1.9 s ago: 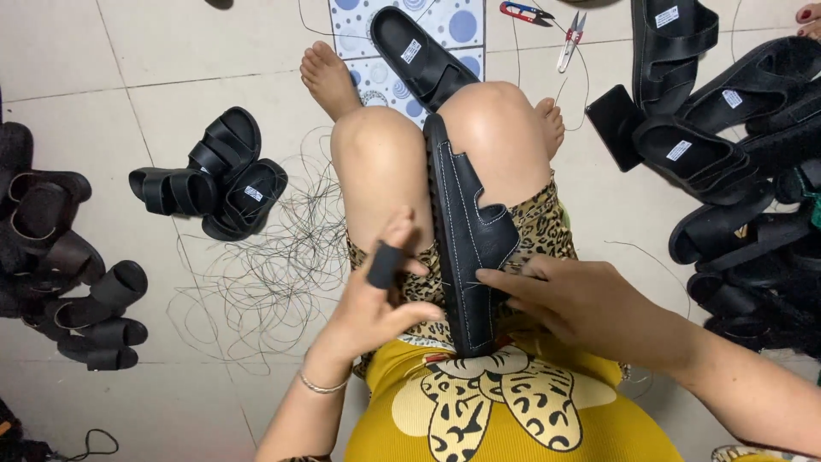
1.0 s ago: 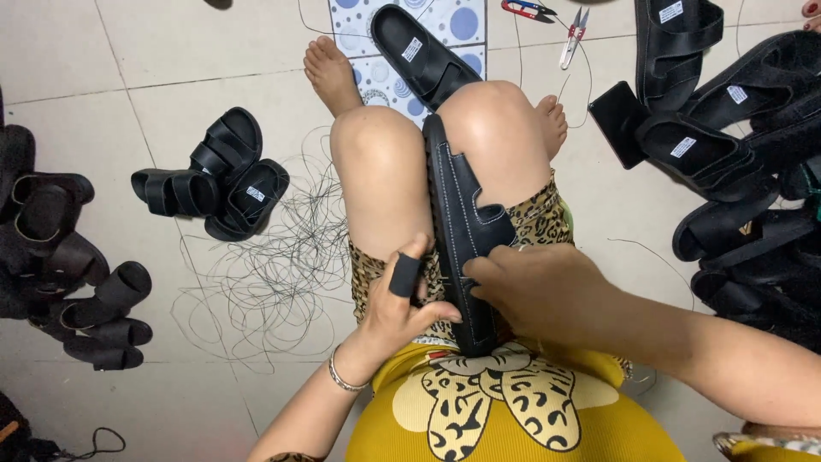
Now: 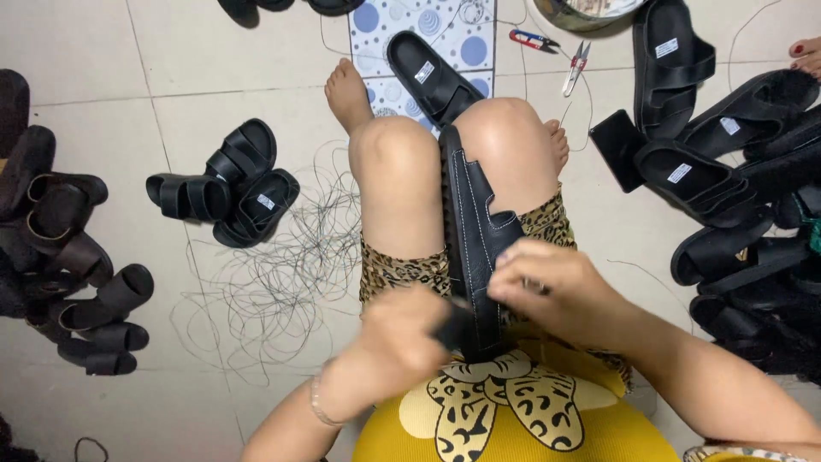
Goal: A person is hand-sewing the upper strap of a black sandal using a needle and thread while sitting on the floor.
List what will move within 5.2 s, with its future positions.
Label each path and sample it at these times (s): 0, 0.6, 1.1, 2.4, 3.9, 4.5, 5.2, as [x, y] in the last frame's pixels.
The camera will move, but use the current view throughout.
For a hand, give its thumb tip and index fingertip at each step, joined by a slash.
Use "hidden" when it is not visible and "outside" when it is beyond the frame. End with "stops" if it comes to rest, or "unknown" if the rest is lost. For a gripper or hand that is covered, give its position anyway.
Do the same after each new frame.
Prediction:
wooden-handled sewing awl: [532, 286] [515, 287] [711, 162] hidden [548, 194] [555, 190] [608, 247]
dark sewing thread: [472, 293] [465, 308] [492, 265] [404, 242] [495, 218] [495, 212] [415, 239]
left hand: [454, 313]/[454, 322] [448, 372]/[439, 384] [398, 296]/[404, 275] [305, 170]/[325, 181] [347, 128]/[366, 112] [347, 115]/[369, 113] [388, 218]/[363, 185]
right hand: [495, 297]/[498, 297] [485, 304]/[469, 304] [692, 146]/[695, 147] [527, 237]/[530, 266] [531, 200]/[519, 207] [539, 189]/[525, 198] [608, 238]/[615, 173]

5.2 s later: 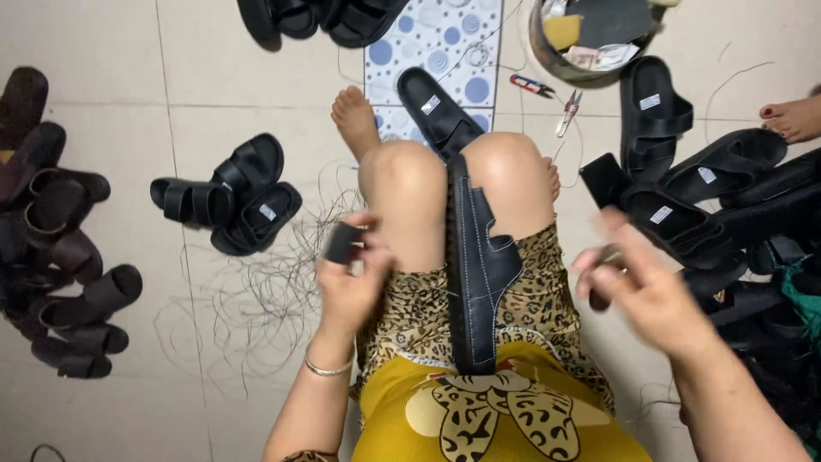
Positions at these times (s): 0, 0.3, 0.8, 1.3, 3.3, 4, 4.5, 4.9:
black sandal with white stitching: [480, 264] [478, 267] [479, 265] [476, 264] [484, 295] [484, 295] [465, 273] [463, 274]
wooden-handled sewing awl: [603, 282] [493, 299] [488, 299] hidden [525, 330] [525, 330] [456, 294] [476, 300]
dark sewing thread: [421, 267] hidden hidden hidden hidden hidden [443, 290] [444, 298]
left hand: [396, 245]/[373, 213] [471, 333]/[450, 228] [464, 333]/[453, 239] [468, 331]/[453, 239] [334, 339]/[431, 313] [419, 344]/[459, 321] [430, 334]/[433, 329] [433, 312]/[435, 293]
right hand: [603, 273]/[608, 213] [519, 308]/[489, 284] [515, 351]/[496, 289] [501, 322]/[474, 282] [359, 391]/[339, 368] [385, 393]/[370, 380] [464, 298]/[483, 287] [475, 303]/[482, 284]

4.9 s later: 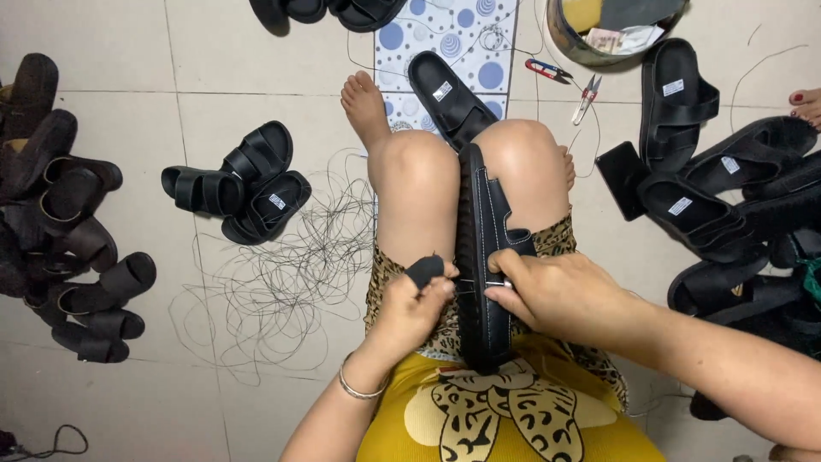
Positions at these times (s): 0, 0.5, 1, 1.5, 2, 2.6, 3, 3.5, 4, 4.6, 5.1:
wooden-handled sewing awl: [495, 284] [564, 297] [538, 285] [525, 305] [798, 193] [738, 224] [697, 246] [644, 274] [502, 279] [489, 277] [511, 287]
dark sewing thread: [462, 280] [486, 291] [487, 303] [479, 325] [558, 258] [505, 299] [459, 258] [419, 264] hidden hidden [479, 282]
left hand: [450, 293]/[453, 275] [422, 279]/[421, 259] [497, 331]/[486, 328] [499, 382]/[493, 385] [440, 336]/[415, 361] [427, 326]/[446, 337] [393, 207]/[419, 213] [305, 195]/[297, 182] [479, 321]/[469, 216] [487, 321]/[455, 227] [465, 289]/[470, 279]
right hand: [496, 287]/[503, 267] [538, 321]/[524, 310] [502, 296]/[502, 295] [497, 318]/[471, 310] [759, 181]/[765, 165] [543, 320]/[529, 308] [533, 385]/[535, 382] [636, 247]/[651, 201] [532, 290]/[504, 272] [491, 285]/[492, 263] [531, 301]/[515, 267]

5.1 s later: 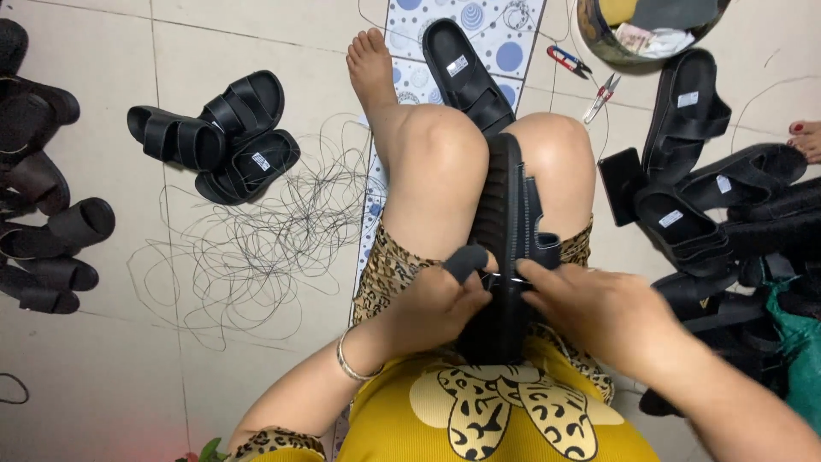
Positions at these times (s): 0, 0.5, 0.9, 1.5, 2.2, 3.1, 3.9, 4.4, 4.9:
wooden-handled sewing awl: [518, 281] [546, 273] [571, 266] [566, 278] [570, 284] hidden hidden [620, 248] [520, 269]
dark sewing thread: [494, 276] [429, 248] [475, 266] [505, 262] [501, 263] [529, 238] [463, 227] [429, 240] [471, 269]
left hand: [479, 282]/[484, 272] [380, 236]/[369, 224] [512, 302]/[502, 314] [507, 302]/[501, 313] [519, 296]/[499, 307] [413, 279]/[407, 219] [393, 110]/[427, 122] [370, 210]/[374, 175] [479, 309]/[482, 210]
right hand: [540, 298]/[527, 262] [593, 282]/[601, 265] [540, 270]/[538, 281] [534, 251]/[512, 250] [540, 252]/[517, 251] [592, 209]/[594, 207] [575, 302]/[574, 326] [615, 271]/[612, 217] [564, 296]/[520, 267]

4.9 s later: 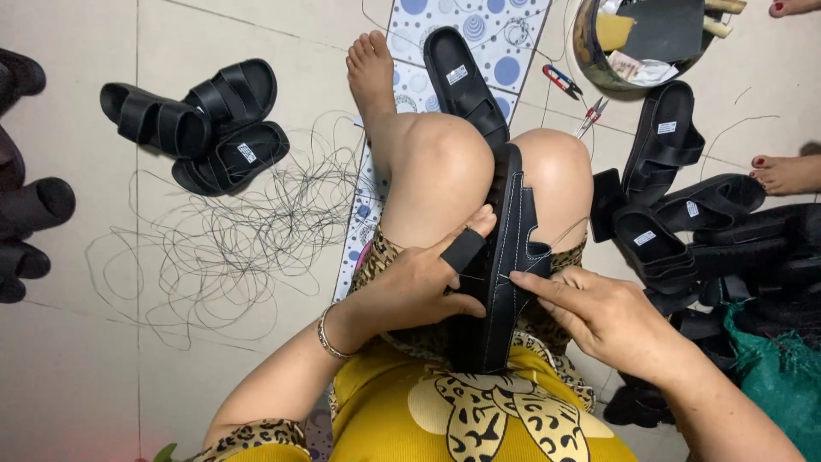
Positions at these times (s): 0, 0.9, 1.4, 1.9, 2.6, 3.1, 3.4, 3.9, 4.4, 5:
black sandal with white stitching: [505, 257] [490, 258] [492, 256] [492, 256] [485, 267] [495, 292] [501, 286] stops
wooden-handled sewing awl: [516, 280] [512, 277] [602, 275] hidden hidden [743, 280] [595, 322] [619, 313] [647, 302] [503, 304]
dark sewing thread: [472, 277] [477, 272] [522, 277] [531, 265] [507, 269] [551, 274] [518, 308] [514, 261] [447, 262] hidden
left hand: [475, 318]/[489, 219] [477, 291]/[464, 228] [451, 264]/[453, 251] [477, 319]/[447, 258] [495, 334]/[450, 236] [479, 368]/[453, 281] [455, 323]/[475, 325] [451, 119]/[482, 123] [347, 195]/[337, 147] [483, 337]/[492, 231]
right hand: [557, 310]/[517, 278] [521, 289]/[516, 255] [616, 315]/[598, 268] [552, 312]/[541, 327] [524, 247]/[526, 251] [744, 264]/[754, 256] [576, 316]/[573, 267] [610, 402]/[587, 412] [624, 306]/[625, 270] [519, 370]/[513, 295]

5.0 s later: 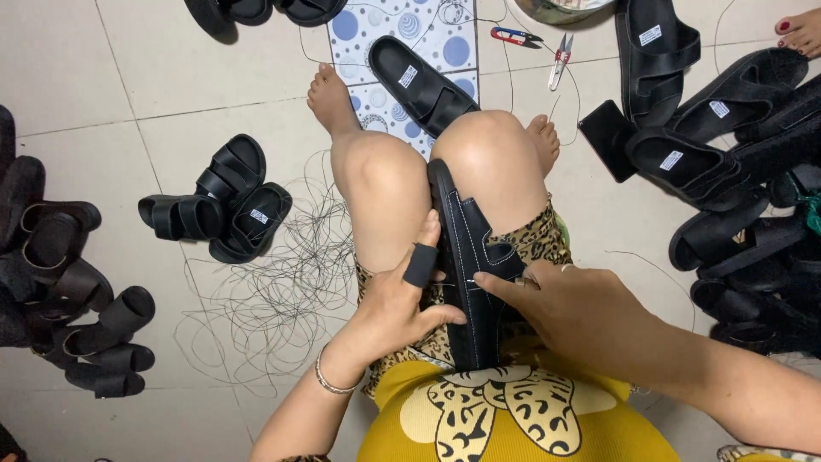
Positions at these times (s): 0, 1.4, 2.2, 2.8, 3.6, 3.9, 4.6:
wooden-handled sewing awl: [482, 285] [475, 285] [586, 303] [538, 257] hidden hidden hidden
dark sewing thread: hidden [430, 279] [421, 274] [411, 268] [500, 259] [416, 267] [392, 251]
left hand: [465, 323]/[436, 221] [410, 280]/[412, 255] [453, 328]/[438, 337] [485, 298]/[480, 306] [429, 327]/[429, 329] [368, 198]/[375, 195] [283, 205]/[271, 188]
right hand: [516, 347]/[488, 274] [476, 289]/[480, 281] [588, 256]/[576, 271] [564, 236]/[536, 240] [668, 200]/[663, 169] [548, 335]/[535, 326] [594, 236]/[584, 191]

